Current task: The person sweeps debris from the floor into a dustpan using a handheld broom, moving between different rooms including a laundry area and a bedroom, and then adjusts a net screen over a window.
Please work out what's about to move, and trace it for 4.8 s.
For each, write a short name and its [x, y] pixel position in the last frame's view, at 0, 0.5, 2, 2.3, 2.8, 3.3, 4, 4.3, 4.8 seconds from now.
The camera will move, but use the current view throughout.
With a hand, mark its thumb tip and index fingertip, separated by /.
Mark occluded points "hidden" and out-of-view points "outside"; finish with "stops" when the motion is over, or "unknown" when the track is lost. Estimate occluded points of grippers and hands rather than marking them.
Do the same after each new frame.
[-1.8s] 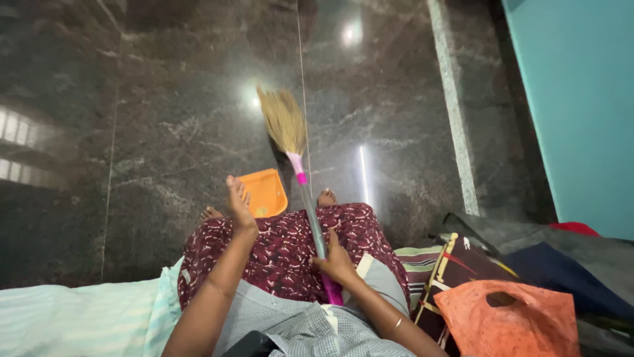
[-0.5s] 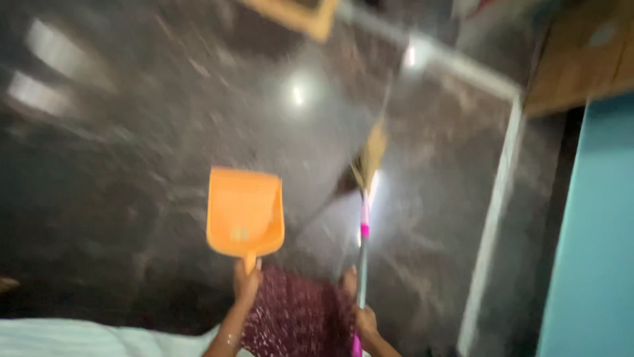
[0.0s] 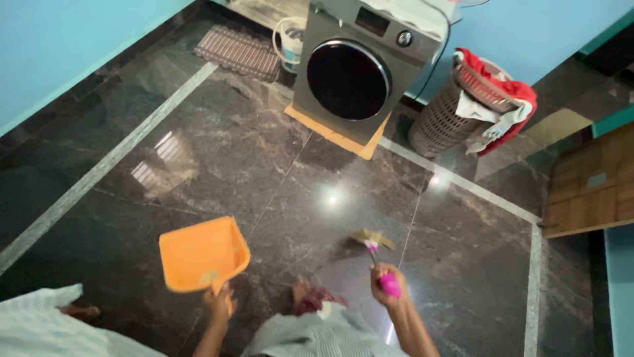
grass broom with pink handle: [375, 258] [303, 170] [203, 75] [229, 86] [222, 63] [187, 35] [164, 7] outside outside
orange plastic dustpan: [204, 256] [233, 190] [119, 86] [114, 73] [141, 48] [117, 18] outside outside outside
left hand: [227, 278]/[226, 278] [237, 210]/[237, 213] [111, 101]/[111, 107] [110, 88]/[108, 94] [131, 60]/[131, 66] [117, 28]/[117, 33] outside outside outside
right hand: [379, 261]/[373, 262] [313, 198]/[310, 203] [197, 97]/[198, 100] [214, 99]/[213, 103] [198, 75]/[198, 78] [185, 54]/[189, 56] [166, 25]/[172, 27] [175, 10]/[182, 11] outside

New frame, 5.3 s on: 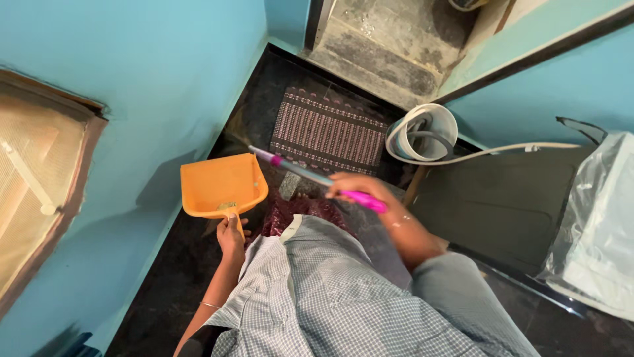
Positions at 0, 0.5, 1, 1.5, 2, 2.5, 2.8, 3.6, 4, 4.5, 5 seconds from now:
grass broom with pink handle: [295, 169] [325, 144] [295, 253] [315, 252] [204, 337] [151, 346] outside outside outside outside outside
orange plastic dustpan: [224, 186] [226, 206] [203, 237] [177, 281] [109, 302] [94, 315] outside outside outside outside outside
beige mesh net screen: [45, 178] [45, 178] [45, 178] [45, 178] [45, 178] [45, 178] outside outside outside outside outside
left hand: [233, 214]/[236, 216] [235, 228]/[220, 227] [219, 258]/[222, 251] [209, 293]/[213, 284] [205, 323]/[185, 308] [179, 333]/[174, 336] [176, 345]/[179, 349] outside outside outside [31, 356]/outside
right hand: [329, 195]/[325, 187] [339, 192]/[338, 167] [338, 303]/[335, 269] [327, 292]/[331, 284] outside [144, 165]/[148, 162] [108, 97]/[109, 103] outside outside [18, 273]/[24, 267] outside

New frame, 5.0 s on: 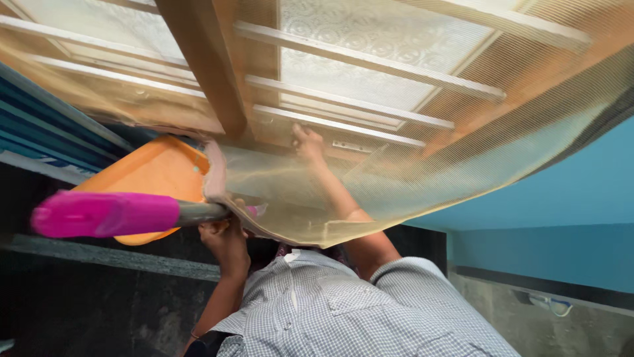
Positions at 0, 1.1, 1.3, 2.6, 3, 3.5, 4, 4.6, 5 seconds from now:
grass broom with pink handle: [183, 212] [205, 230] [206, 230] [208, 248] [211, 242] [239, 237] [262, 230] [251, 240] [258, 233]
orange plastic dustpan: [149, 178] [154, 182] [156, 182] [160, 189] [162, 189] [169, 187] [169, 185] [168, 189] [189, 191]
beige mesh net screen: [307, 124] [334, 130] [335, 129] [325, 136] [326, 136] [328, 129] stops
wood-framed frosted window shutter: [362, 60] [429, 68] [421, 69] [453, 74] [455, 73] [442, 72] [434, 75] [436, 75] [425, 64]
left hand: [238, 206]/[222, 202] [250, 218]/[240, 205] [252, 217]/[243, 205] [254, 230]/[246, 221] [256, 229]/[248, 220] [273, 221]/[267, 214] [283, 219]/[272, 211] [279, 223]/[267, 222] [286, 224]/[273, 222]
right hand: [295, 127]/[293, 132] [373, 157]/[388, 149] [357, 154]/[366, 150] [370, 149]/[375, 141] [372, 145]/[379, 141] [370, 149]/[375, 144] [364, 151]/[365, 136] [372, 146]/[371, 136] [369, 147]/[367, 137]

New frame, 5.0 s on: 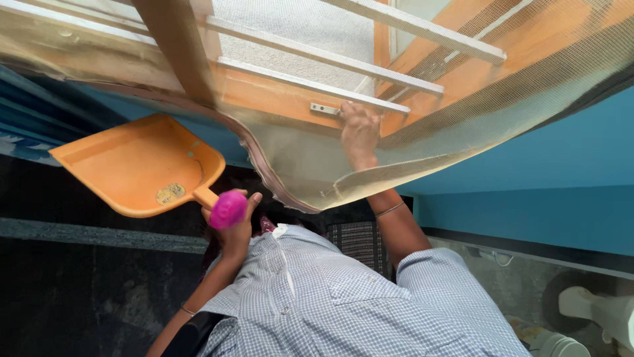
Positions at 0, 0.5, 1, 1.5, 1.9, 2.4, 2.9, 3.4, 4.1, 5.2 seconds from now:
grass broom with pink handle: [230, 208] [110, 211] outside outside outside outside outside outside outside outside
orange plastic dustpan: [144, 165] [74, 186] outside outside outside outside outside outside outside outside
beige mesh net screen: [312, 99] [312, 99] [312, 99] [312, 99] [312, 99] [312, 99] [138, 15] [32, 4] outside outside
blue striped and floral curtain: [38, 111] [38, 111] [38, 111] outside outside stops
left hand: [261, 198]/[245, 197] [183, 195]/[161, 201] [36, 184]/[20, 190] outside outside outside outside outside outside outside
right hand: [347, 113]/[345, 102] [361, 188]/[332, 197] [63, 139]/[62, 119] outside [32, 123]/[36, 114] [32, 76]/[55, 86] [38, 95]/[37, 89] outside [99, 58]/[100, 39] [92, 47]/[106, 58]

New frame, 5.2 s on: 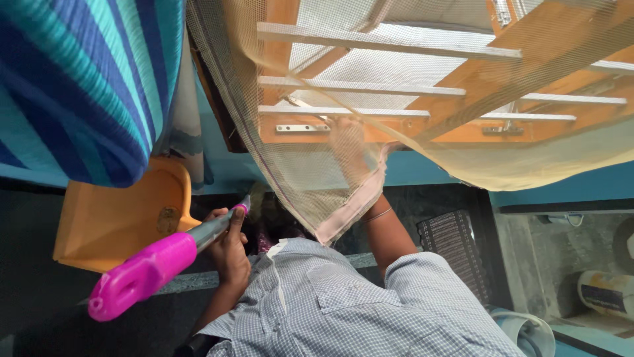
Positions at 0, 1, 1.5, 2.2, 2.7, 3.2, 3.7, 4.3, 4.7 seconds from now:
grass broom with pink handle: [198, 238] [209, 233] [215, 231] [181, 252] [163, 269] [159, 268] [159, 262] [164, 259] [164, 257]
orange plastic dustpan: [124, 216] [121, 220] [124, 220] [115, 220] [93, 228] [92, 223] [85, 223] [91, 220] [96, 219]
beige mesh net screen: [386, 99] [386, 99] [386, 99] [386, 99] [389, 134] [372, 118] [387, 108] [369, 110] [368, 112]
wood-framed frosted window shutter: [317, 45] [272, 50] [265, 54] [268, 65] stops
left hand: [239, 212]/[225, 211] [242, 210]/[230, 210] [246, 212]/[233, 210] [231, 231]/[217, 228] [213, 246]/[199, 243] [211, 238]/[200, 236] [205, 238]/[192, 236] [209, 233]/[197, 230] [214, 232]/[201, 229]
right hand: [331, 122]/[335, 128] [317, 126]/[324, 127] [319, 136]/[316, 132] [320, 194]/[317, 198] [277, 160]/[274, 160] [258, 153]/[256, 155] [277, 164]/[279, 169] [257, 162]/[254, 159] [255, 157]/[260, 168]

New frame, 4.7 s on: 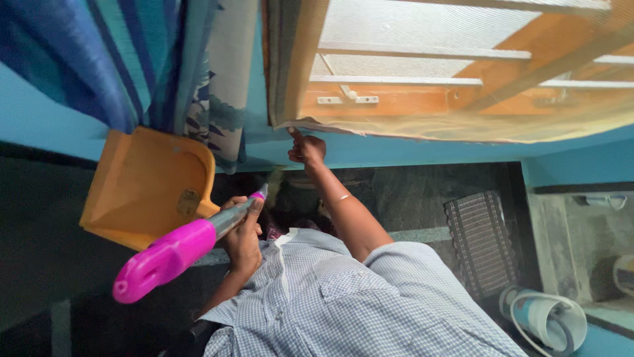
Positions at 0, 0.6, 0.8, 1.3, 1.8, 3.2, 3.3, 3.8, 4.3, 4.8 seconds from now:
grass broom with pink handle: [214, 225] [222, 240] [240, 239] [351, 258] [377, 257] [483, 234] [483, 233] [504, 226] [502, 234] [492, 249]
orange plastic dustpan: [152, 186] [161, 192] [182, 196] [296, 219] [342, 206] [459, 189] [461, 185] [479, 179] [473, 183] [446, 196]
beige mesh net screen: [446, 69] [444, 91] [442, 79] [459, 68] [488, 97] [525, 83] [525, 81] [500, 81] [484, 79] [490, 112]
left hand: [260, 202]/[246, 199] [267, 212]/[252, 208] [283, 213]/[267, 210] [374, 228]/[360, 228] [409, 241]/[397, 238] [507, 219]/[496, 217] [508, 218]/[497, 215] [523, 211]/[514, 210] [521, 222]/[517, 218] [498, 241]/[489, 236]
right hand: [291, 130]/[294, 142] [393, 123]/[390, 122] [388, 124]/[386, 125] [377, 127]/[375, 131] [472, 143]/[464, 143] [601, 134]/[577, 126] [607, 136]/[587, 126] [567, 126]/[567, 130] [570, 123]/[567, 134] [517, 219]/[504, 244]

